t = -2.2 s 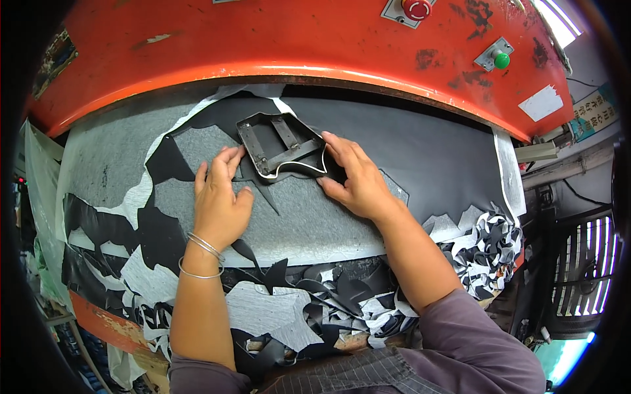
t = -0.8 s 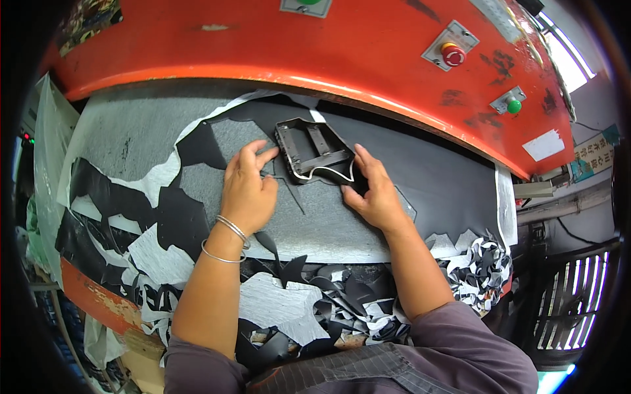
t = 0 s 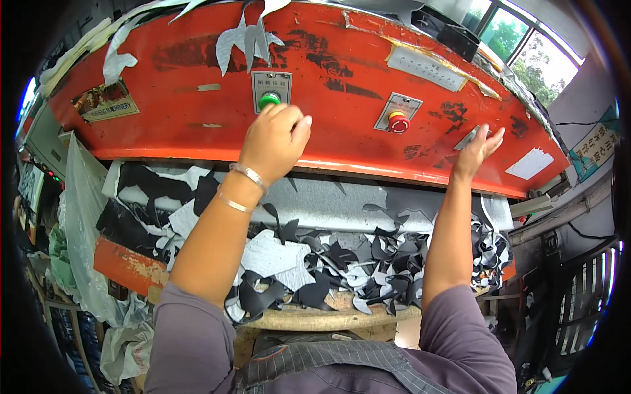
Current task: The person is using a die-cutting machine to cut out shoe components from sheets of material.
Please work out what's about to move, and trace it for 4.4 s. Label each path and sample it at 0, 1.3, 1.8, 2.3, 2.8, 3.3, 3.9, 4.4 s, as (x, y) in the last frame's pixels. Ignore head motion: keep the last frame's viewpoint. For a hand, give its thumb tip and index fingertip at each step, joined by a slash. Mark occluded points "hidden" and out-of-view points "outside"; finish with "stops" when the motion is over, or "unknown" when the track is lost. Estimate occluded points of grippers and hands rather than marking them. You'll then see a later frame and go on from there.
metal cutting die: hidden (307, 137) (326, 175) (349, 154) (355, 159) (358, 153) hidden hidden
sliding cutting table with wooden handle: (330, 209) (330, 209) (330, 209) (330, 209) (330, 209) (330, 209) (330, 209) (343, 217)
cut leather shoe piece: hidden hidden (302, 173) (288, 218) (279, 213) stops
left hand: (307, 119)/(295, 128) (293, 191)/(287, 167) (314, 184)/(307, 164) (286, 213)/(277, 202) (338, 186)/(332, 166) (336, 181)/(331, 161) (305, 101)/(294, 116) (372, 319)/(364, 314)
right hand: (484, 127)/(500, 130) (313, 163)/(308, 143) (331, 207)/(326, 188) (356, 173)/(352, 158) (370, 184)/(374, 156) (372, 176)/(376, 149) (490, 123)/(511, 121) (382, 328)/(379, 307)

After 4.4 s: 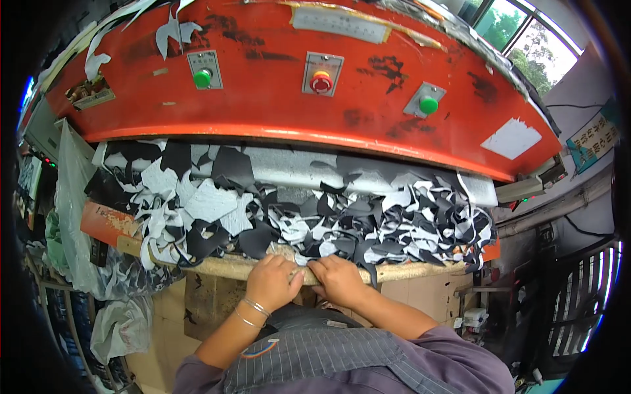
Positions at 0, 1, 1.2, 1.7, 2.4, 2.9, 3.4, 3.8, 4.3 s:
metal cutting die: hidden (318, 150) (322, 200) (359, 153) (359, 152) (358, 163) (358, 160) stops
sliding cutting table with wooden handle: (296, 177) (317, 177) (317, 177) (317, 177) (317, 177) (317, 177) (317, 177) (326, 185) (319, 175)
cut leather shoe piece with white backing: hidden hidden (299, 215) (293, 207) (283, 197) stops
left hand: (301, 275)/(294, 269) (312, 200)/(280, 163) (310, 211)/(304, 196) (312, 186)/(302, 160) (334, 177)/(329, 150) (207, 105)/(211, 103) (312, 262)/(305, 248) (335, 283)/(333, 270) (348, 196)/(340, 175)
right hand: (317, 288)/(311, 265) (325, 183)/(318, 156) (334, 228)/(321, 209) (363, 173)/(359, 154) (373, 177)/(377, 147) (446, 120)/(467, 111) (345, 267)/(349, 241) (356, 279)/(354, 263) (356, 175)/(353, 145)

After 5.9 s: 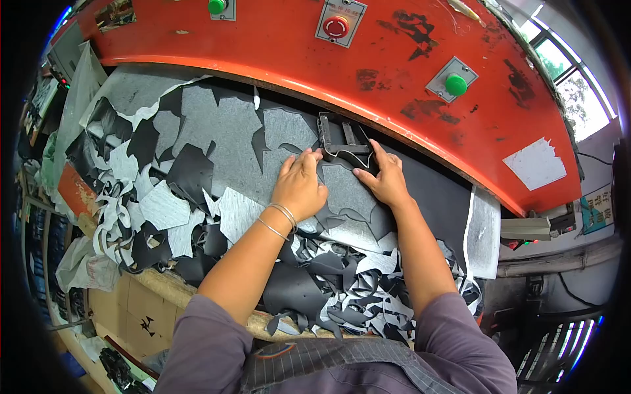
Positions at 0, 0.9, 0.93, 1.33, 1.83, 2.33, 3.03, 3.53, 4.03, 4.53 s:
metal cutting die: (345, 141) hidden hidden hidden (342, 155) (348, 131) (407, 198) (401, 199) stops
sliding cutting table with wooden handle: (276, 197) (276, 197) (276, 197) (290, 206) (285, 211) (337, 207) stops
cut leather shoe piece: hidden hidden hidden hidden hidden hidden (303, 215) (286, 235) stops
left hand: (317, 184)/(316, 156) (176, 34)/(169, 52) (175, 38)/(166, 58) (307, 361)/(294, 335) (293, 360)/(282, 338) (314, 192)/(312, 167) (288, 207)/(282, 204) (356, 226)/(354, 208) (358, 214)/(363, 200) (357, 214)/(361, 199)
right hand: (356, 173)/(372, 140) (458, 144)/(465, 151) (461, 153)/(466, 159) (323, 361)/(327, 343) (342, 332)/(342, 311) (347, 159)/(345, 134) (395, 219)/(395, 199) (405, 230)/(415, 195) stops

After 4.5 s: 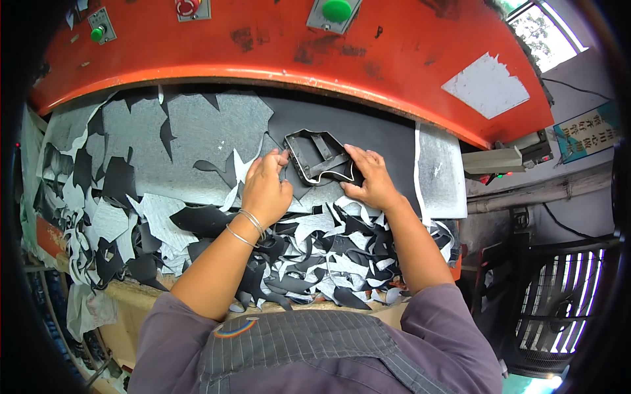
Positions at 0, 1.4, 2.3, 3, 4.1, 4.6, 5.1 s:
metal cutting die: (318, 158) hidden (340, 180) (375, 166) (409, 160) (404, 157) (410, 160)
sliding cutting table with wooden handle: (246, 182) (241, 189) (258, 173) stops
cut leather shoe piece: hidden hidden (311, 188) (321, 254) (381, 228) stops
left hand: (282, 182)/(281, 165) (280, 328)/(276, 316) (316, 224)/(297, 166) (336, 223)/(328, 203) (367, 170)/(362, 159) (360, 169)/(354, 161) (363, 173)/(360, 164)
right hand: (344, 187)/(347, 146) (310, 318)/(312, 304) (339, 216)/(332, 174) (373, 185)/(373, 155) (391, 192)/(428, 172) (392, 191)/(428, 167) (396, 197)/(428, 172)

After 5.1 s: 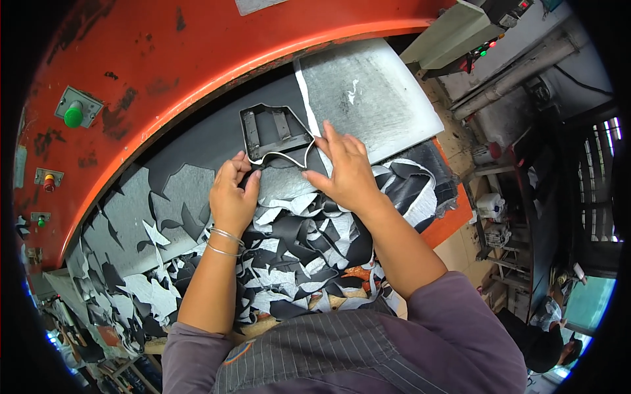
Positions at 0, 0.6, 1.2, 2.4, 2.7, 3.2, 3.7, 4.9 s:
metal cutting die: (276, 136) (279, 134) hidden (276, 150) (302, 132) (275, 199) (233, 144) (243, 148)
cut leather shoe piece with white backing: hidden hidden hidden hidden hidden (252, 208) (270, 277) (270, 277)
left hand: (256, 175)/(246, 170) (261, 172)/(253, 169) (74, 264)/(71, 278) (239, 319)/(239, 310) (274, 200)/(265, 168) (257, 210)/(259, 192) (213, 229)/(187, 203) (220, 185)/(204, 154)
right hand: (310, 176)/(330, 123) (312, 171)/(325, 131) (131, 264)/(123, 214) (287, 202)/(285, 151) (315, 155)/(305, 125) (288, 234)/(282, 204) (239, 180)/(245, 117) (267, 188)/(283, 119)

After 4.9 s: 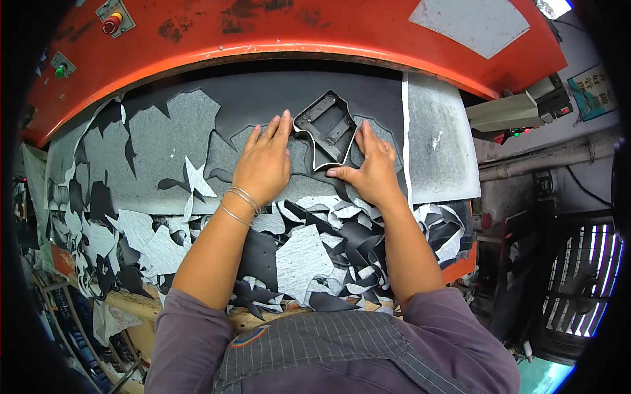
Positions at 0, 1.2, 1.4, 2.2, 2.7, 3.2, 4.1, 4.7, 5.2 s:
metal cutting die: (326, 128) hidden hidden (324, 132) (355, 156) (240, 114) (248, 110) (220, 151) hidden
sliding cutting table with wooden handle: (246, 187) (246, 187) (228, 169) (227, 177) stops
cut leather shoe piece: hidden hidden hidden hidden (337, 175) (294, 284) stops
left hand: (283, 151)/(285, 113) (58, 212)/(43, 196) (208, 310)/(207, 303) (259, 267)/(259, 255) (344, 189)/(339, 158) (301, 299)/(305, 288) (255, 162)/(239, 145) (84, 135)/(72, 134) (176, 274)/(170, 266)
right hand: (330, 176)/(371, 122) (196, 237)/(237, 213) (271, 324)/(282, 307) (304, 153)/(341, 128) (356, 186)/(354, 164) (269, 134)/(263, 114) (292, 138)/(291, 93) (233, 106)/(263, 59) (259, 313)/(276, 289)

